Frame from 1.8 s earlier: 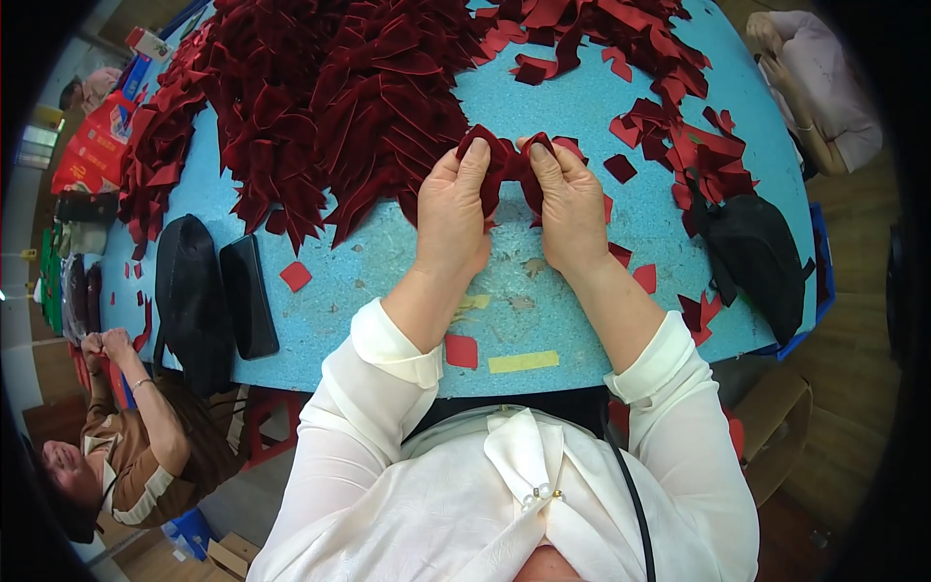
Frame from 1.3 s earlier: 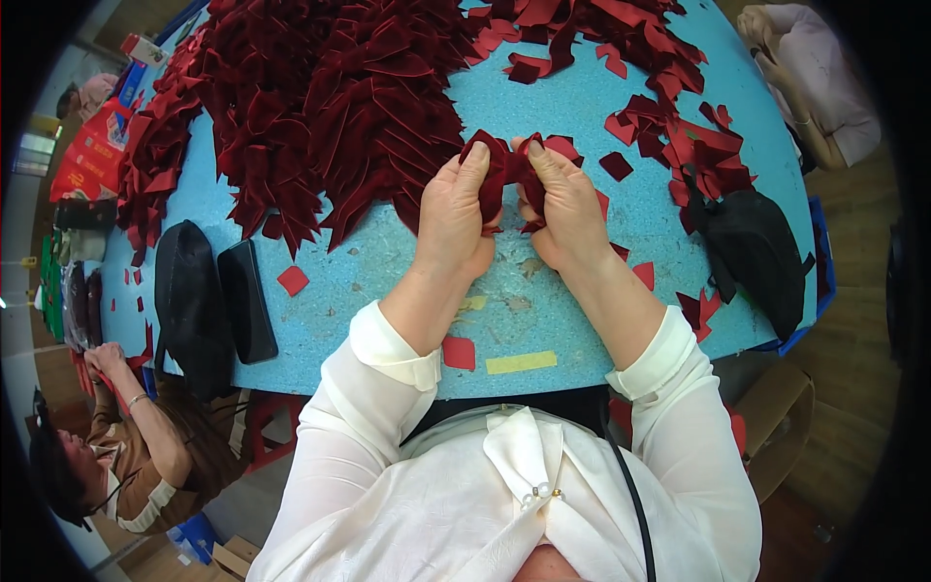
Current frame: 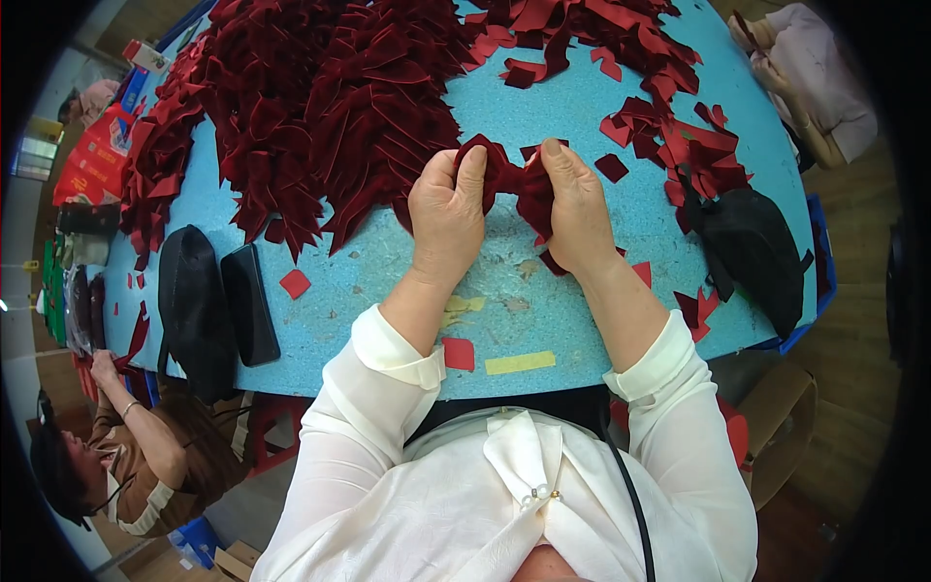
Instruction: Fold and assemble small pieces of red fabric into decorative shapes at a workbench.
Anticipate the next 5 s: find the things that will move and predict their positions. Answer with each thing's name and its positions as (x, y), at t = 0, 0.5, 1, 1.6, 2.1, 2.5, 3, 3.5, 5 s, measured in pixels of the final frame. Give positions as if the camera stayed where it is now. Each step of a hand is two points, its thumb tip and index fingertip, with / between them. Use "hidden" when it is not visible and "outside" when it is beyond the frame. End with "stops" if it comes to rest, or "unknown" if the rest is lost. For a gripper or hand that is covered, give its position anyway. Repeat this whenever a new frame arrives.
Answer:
dark red velvet bow: (511, 178) (511, 173) (506, 162) (518, 153) (495, 151) (507, 156) (526, 80) (372, 39) (388, 18)
left hand: (482, 150)/(483, 171) (449, 140)/(482, 169) (487, 153)/(488, 152) (445, 135)/(481, 154) (460, 152)/(465, 154) (472, 157)/(472, 155) (398, 128)/(388, 114) (357, 143)/(333, 130) (481, 160)/(474, 146)
right hand: (548, 146)/(530, 168) (556, 141)/(529, 151) (596, 136)/(537, 139) (560, 138)/(545, 138) (589, 124)/(533, 139) (546, 145)/(523, 140) (572, 86)/(565, 71) (413, 34)/(428, 8) (582, 77)/(573, 71)

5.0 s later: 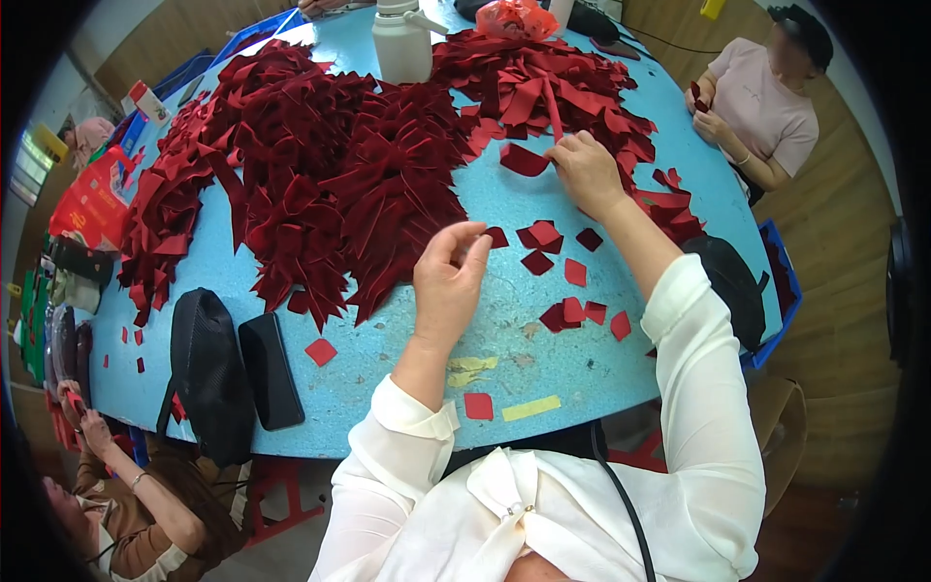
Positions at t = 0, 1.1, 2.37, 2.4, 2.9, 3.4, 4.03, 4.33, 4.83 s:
long red ribbon strip: (553, 109) (550, 171) (561, 189) (561, 188) (514, 283) (462, 333) (450, 309) (423, 316) (374, 420)
left hand: (488, 241)/(481, 229) (524, 273)/(520, 281) (539, 285)/(537, 288) (540, 292)/(536, 294) (425, 366)/(426, 367) (356, 406)/(356, 408) (297, 392)/(300, 393) (266, 378)/(269, 373) (132, 469)/(114, 435)
right hand: (560, 162)/(552, 157) (566, 254)/(556, 239) (542, 264)/(534, 247) (541, 264)/(533, 248) (542, 260)/(532, 247) (553, 259)/(545, 246) (597, 217)/(594, 203) (596, 214)/(601, 198) (565, 235)/(554, 205)

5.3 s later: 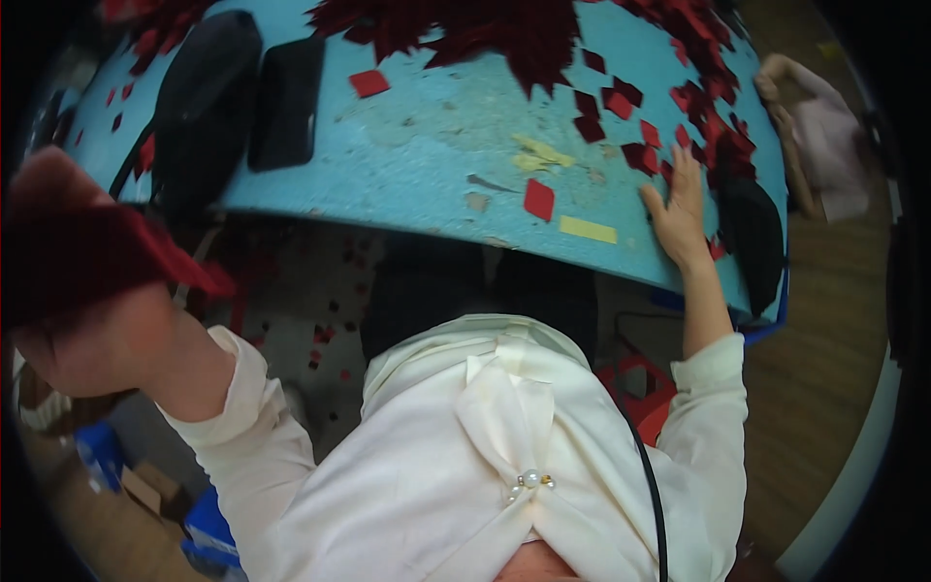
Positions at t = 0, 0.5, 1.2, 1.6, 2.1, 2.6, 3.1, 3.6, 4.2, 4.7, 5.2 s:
long red ribbon strip: (124, 250) (168, 252) (189, 237) (190, 291) (157, 243) (164, 258) (117, 269) (132, 278) (556, 264) (561, 134) (579, 121)
bunch of red fabric scraps: (623, 124) (598, 115) (528, 191) (378, 348) hidden hidden hidden hidden hidden hidden hidden
right hand: (647, 185)/(676, 144) (565, 80)/(598, 40) (523, 195)/(503, 174) (405, 311)/(382, 268) (412, 342)/(399, 319) (379, 306)/(353, 292) (354, 180)/(343, 113) (379, 372)/(366, 349) (575, 320)/(489, 134) (632, 263)/(617, 244) (721, 162)/(716, 161)

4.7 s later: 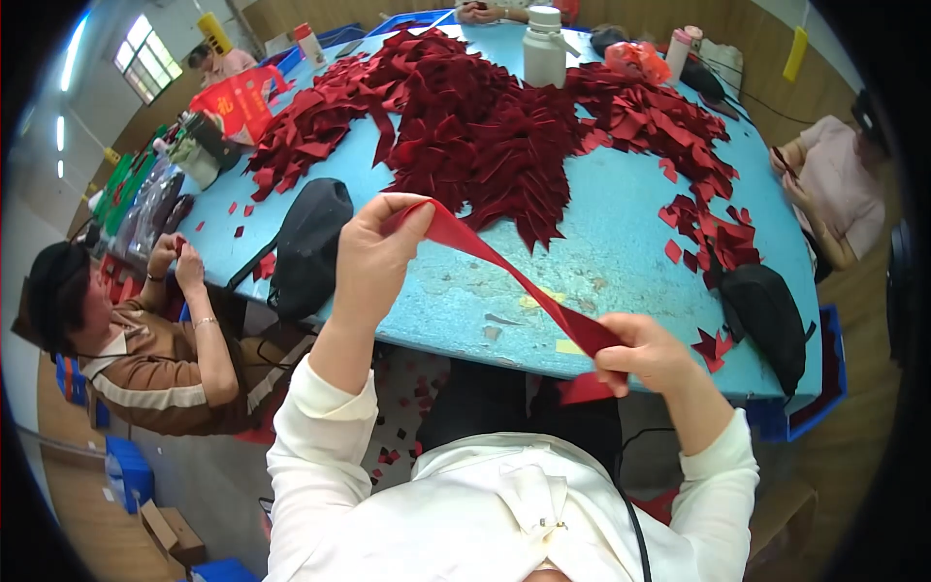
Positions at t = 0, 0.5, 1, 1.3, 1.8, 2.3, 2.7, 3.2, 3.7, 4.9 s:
long red ribbon strip: (516, 274) (558, 262) (566, 293) (563, 289) (542, 291) (544, 274) (548, 263) (592, 286) (585, 279) (597, 286)
left hand: (429, 212)/(429, 205) (420, 252)/(422, 249) (428, 296)/(443, 291) (447, 311)/(457, 305) (465, 271)/(467, 257) (441, 265)/(443, 254) (397, 260)/(399, 254) (392, 249)/(392, 250) (411, 252)/(402, 242) (408, 251)/(398, 247)
right hand: (600, 360)/(589, 348) (698, 255)/(697, 257) (696, 235)/(700, 232) (660, 241)/(658, 220) (553, 304)/(544, 279) (608, 285)/(604, 276) (654, 278)/(657, 272) (691, 292)/(690, 287) (670, 289)/(671, 295) (686, 292)/(686, 296)

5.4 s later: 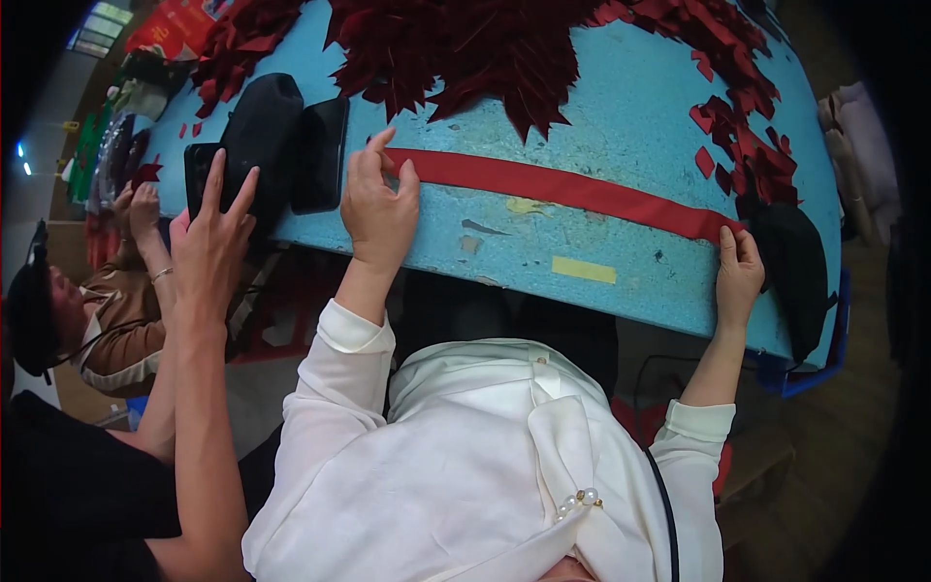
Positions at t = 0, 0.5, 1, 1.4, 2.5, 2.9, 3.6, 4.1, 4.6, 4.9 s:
long red ribbon strip: (564, 188) (562, 185) (557, 185) (576, 189) (586, 209) (580, 205) (560, 189) (576, 190) stops
left hand: (409, 164)/(392, 135) (382, 165)/(353, 138) (374, 152)/(361, 155) (442, 139)/(435, 125) (488, 203)/(495, 175) (499, 227)/(496, 172) (496, 230)/(494, 175) (488, 228)/(486, 167) (470, 222)/(452, 155) (462, 209)/(431, 142)
right hand: (726, 228)/(722, 232) (729, 232)/(726, 234) (725, 232)/(721, 234) (722, 233)/(719, 235) (731, 237)/(728, 238) (736, 241)/(732, 240) (646, 213)/(654, 174) (491, 258)/(497, 169) unknown

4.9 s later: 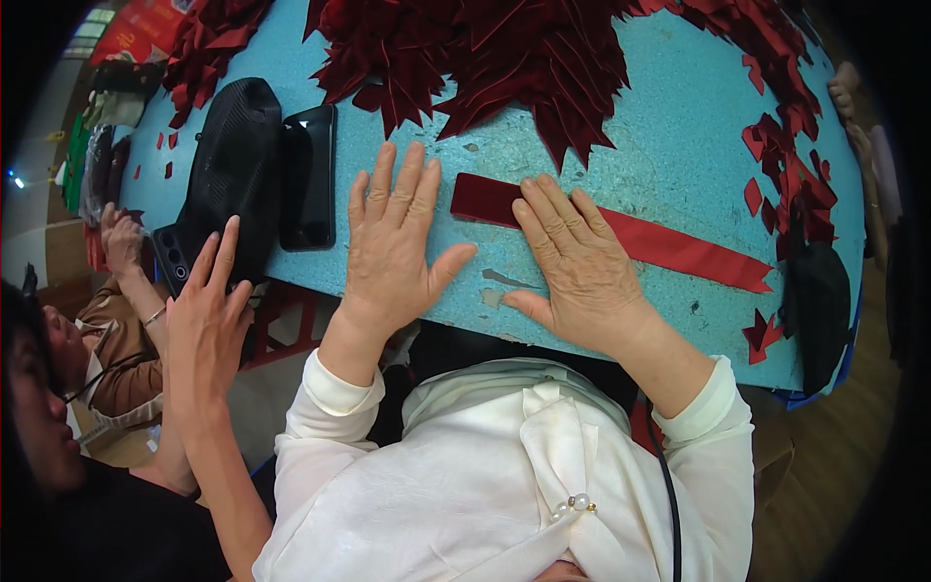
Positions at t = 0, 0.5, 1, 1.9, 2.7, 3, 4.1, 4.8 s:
long red ribbon strip: (614, 231) (634, 236) (634, 236) (639, 239) (637, 237) (637, 237) (663, 248) (668, 248)
left hand: (481, 251)/(442, 165) (490, 261)/(477, 195) (464, 242)/(443, 175) (492, 252)/(482, 188) (446, 194)/(431, 181) (465, 177)/(422, 182) (486, 187)/(452, 191) (508, 224)/(496, 209)
right hand: (515, 301)/(521, 201) (553, 253)/(563, 200) (626, 189)/(616, 166) (546, 250)/(536, 209) (540, 259)/(529, 215) (537, 257)/(526, 214) (554, 199)/(556, 149) (554, 227)/(552, 209)

